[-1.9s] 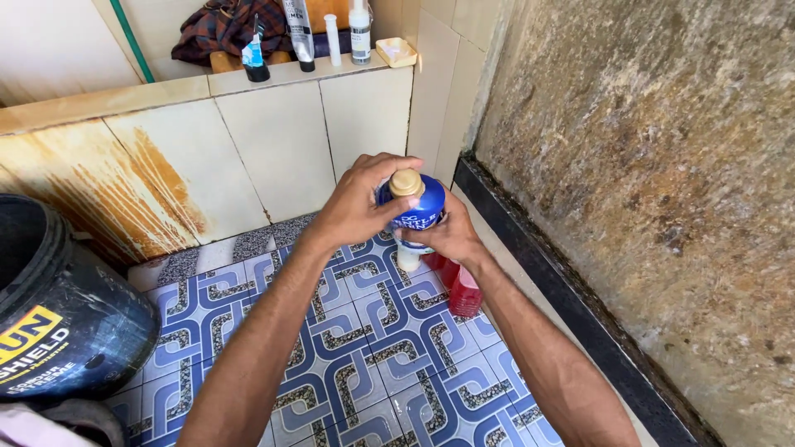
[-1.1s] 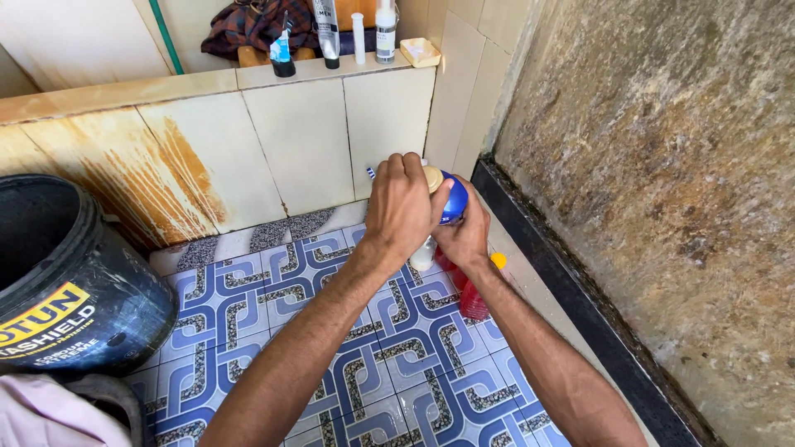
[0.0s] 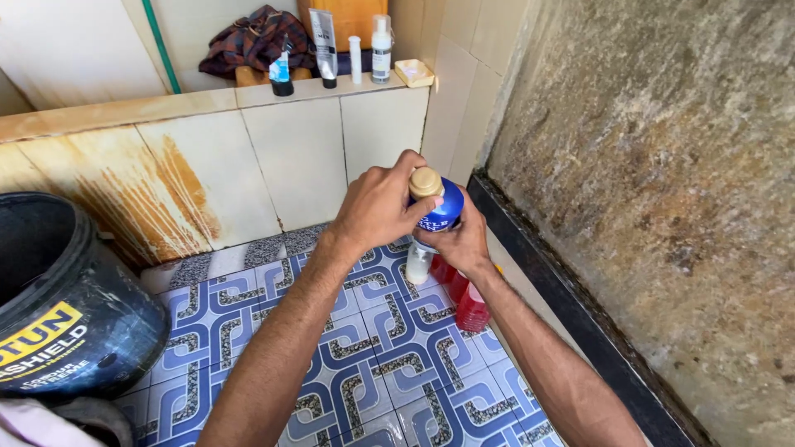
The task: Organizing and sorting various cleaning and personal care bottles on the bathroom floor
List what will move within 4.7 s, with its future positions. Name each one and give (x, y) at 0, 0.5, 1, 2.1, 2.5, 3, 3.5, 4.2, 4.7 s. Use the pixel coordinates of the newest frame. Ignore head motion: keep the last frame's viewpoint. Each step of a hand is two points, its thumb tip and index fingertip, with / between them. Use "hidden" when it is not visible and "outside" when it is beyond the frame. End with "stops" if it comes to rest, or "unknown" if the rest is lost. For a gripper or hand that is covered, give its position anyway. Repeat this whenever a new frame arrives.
blue detergent bottle: (439, 214) (446, 217) (449, 212) (484, 202) (466, 202) (461, 198) (463, 193) (455, 202) (479, 204)
gold bottle cap: (425, 184) (438, 186) (429, 192) (442, 185) (437, 182) (452, 188) (448, 182) (432, 192) (444, 198)
left hand: (434, 203)/(422, 171) (448, 202)/(435, 173) (443, 208)/(420, 185) (460, 201)/(450, 184) (452, 212)/(443, 171) (463, 219)/(460, 167) (437, 209)/(461, 159) (437, 209)/(425, 179) (440, 220)/(441, 186)
right hand: (416, 231)/(436, 187) (421, 237)/(444, 194) (422, 231)/(446, 189) (454, 206)/(486, 168) (434, 220)/(468, 173) (441, 215)/(472, 168) (433, 217)/(469, 165) (431, 230)/(456, 177) (443, 222)/(472, 172)

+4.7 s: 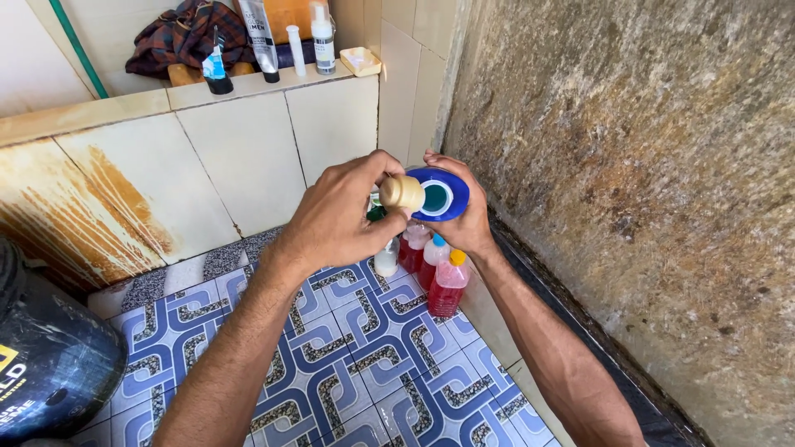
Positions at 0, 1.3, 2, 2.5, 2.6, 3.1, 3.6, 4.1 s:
blue detergent bottle: (441, 195) (408, 227) (408, 228) (406, 234) (406, 235) (409, 237) (407, 240) (405, 252)
gold bottle cap: (401, 192) (405, 202) (401, 205) (398, 211) (398, 213) (399, 213) (388, 213) (391, 213)
left hand: (399, 215)/(397, 180) (407, 225)/(397, 175) (414, 225)/(392, 189) (400, 227)/(400, 198) (399, 229)/(401, 199) (405, 224)/(397, 198) (396, 222)/(381, 203) (399, 228)/(396, 201)
right hand: (407, 217)/(430, 163) (390, 245)/(406, 202) (389, 248)/(400, 207) (390, 258)/(396, 214) (391, 259)/(395, 214) (396, 262)/(395, 215) (397, 268)/(395, 213) (401, 277)/(391, 231)

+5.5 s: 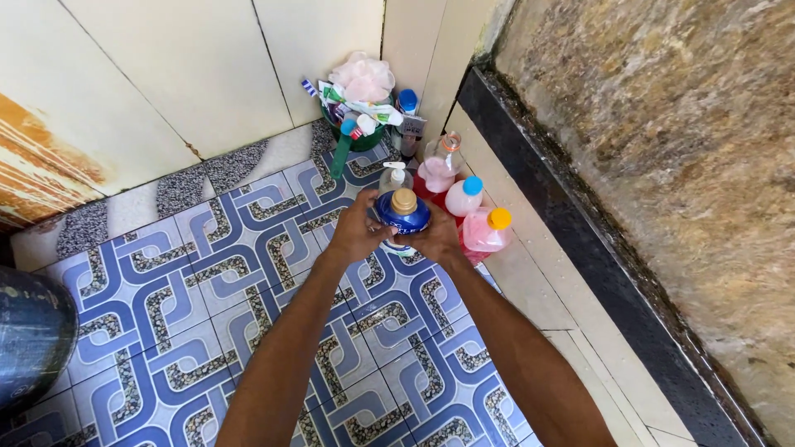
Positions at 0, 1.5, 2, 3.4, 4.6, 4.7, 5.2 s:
uncapped clear bottle of red liquid: (436, 171) (436, 171) (436, 171) (445, 160) (439, 103) (435, 95) (399, 188)
left hand: (395, 231)/(376, 190) (415, 204)/(404, 172) (407, 194)/(392, 158) (450, 173)/(431, 135) (453, 97)/(430, 37) (448, 87)/(425, 23) (431, 157)/(379, 78)
right hand: (391, 241)/(409, 202) (482, 184)/(498, 178) (462, 193)/(476, 161) (468, 175)/(469, 143) (458, 139)/(485, 96) (440, 138)/(479, 91) (369, 181)/(392, 131)

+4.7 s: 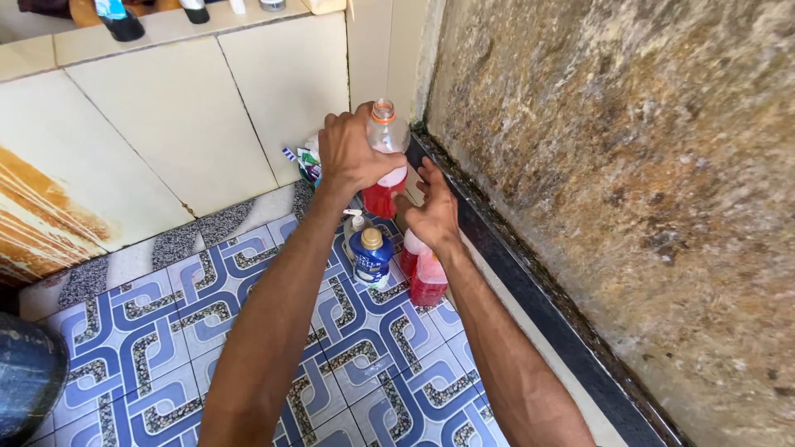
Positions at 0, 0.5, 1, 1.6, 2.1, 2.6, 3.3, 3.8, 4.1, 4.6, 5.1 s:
uncapped clear bottle of red liquid: (385, 164) (351, 237) (347, 229) (249, 252) (194, 235) (168, 253) (200, 286) (215, 276) (223, 272) stops
left hand: (397, 157)/(375, 110) (371, 215)/(330, 157) (249, 212)/(211, 186) (132, 233)/(124, 235) (157, 247)/(152, 251) (111, 270)/(91, 279) (194, 307)/(179, 299) (223, 303)/(208, 289) (215, 305)/(200, 293) (202, 305)/(183, 301) (118, 313)/(74, 322)
right hand: (396, 196)/(426, 158) (330, 235)/(348, 194) (324, 224)/(343, 190) (231, 251)/(246, 217) (184, 242)/(192, 208) (153, 266)/(154, 227) (195, 306)/(188, 268) (213, 292)/(210, 258) (242, 299)/(236, 254) (252, 295)/(265, 280) (167, 318)/(170, 293)

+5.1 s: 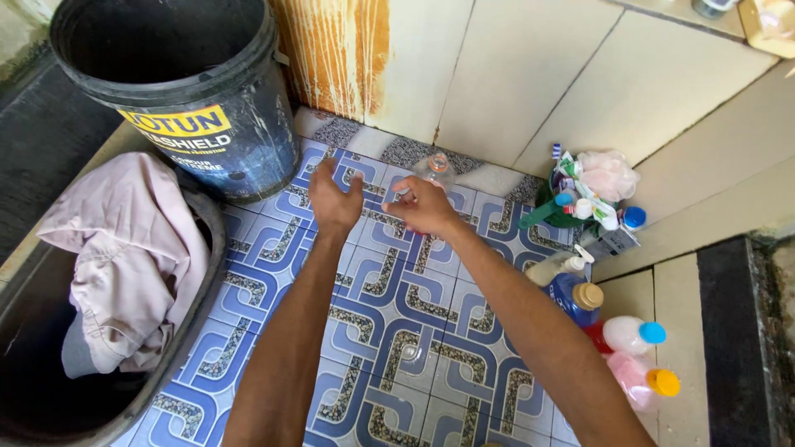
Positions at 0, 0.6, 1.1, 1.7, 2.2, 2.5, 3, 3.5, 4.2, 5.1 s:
black Jotun bucket: (186, 93) (167, 62) (142, 12) (87, 73) stops
small beige cloth: hidden hidden hidden hidden outside outside outside outside outside (295, 115)
left hand: (357, 176)/(330, 160) (236, 100)/(192, 77) (173, 85)/(139, 67) (218, 152)/(173, 108) (245, 185)/(205, 142) (184, 202)/(133, 152) outside outside outside outside/(156, 98)
right hand: (384, 209)/(394, 191) (239, 92)/(250, 68) (185, 88)/(208, 71) (272, 206)/(261, 166) (328, 212)/(331, 178) (243, 221)/(248, 184) (22, 265)/(50, 216) outside outside (278, 94)/(273, 91)

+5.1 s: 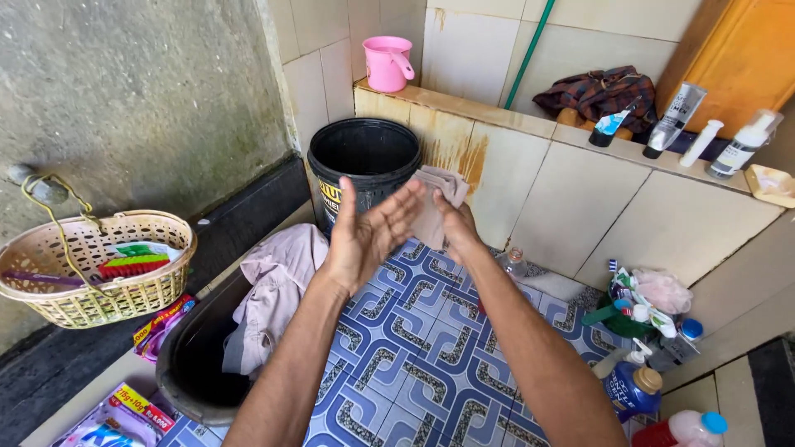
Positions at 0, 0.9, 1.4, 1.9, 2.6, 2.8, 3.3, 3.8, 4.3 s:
small beige cloth: (437, 202) (399, 201) (404, 199) (397, 197) (401, 201) (397, 200) (365, 193) (326, 194) (173, 252)
left hand: (334, 177)/(426, 182) (373, 190)/(371, 185) (369, 189)/(362, 181) (362, 189)/(357, 176) (377, 194)/(379, 190) (371, 194)/(375, 191) (331, 186)/(339, 198) (287, 191)/(267, 177) (155, 260)/(126, 242)
right hand: (436, 190)/(427, 189) (412, 183)/(407, 175) (414, 189)/(417, 182) (402, 194)/(400, 181) (399, 203)/(403, 190) (397, 198)/(397, 184) (373, 185)/(362, 183) (339, 183)/(329, 184) (181, 247)/(175, 222)

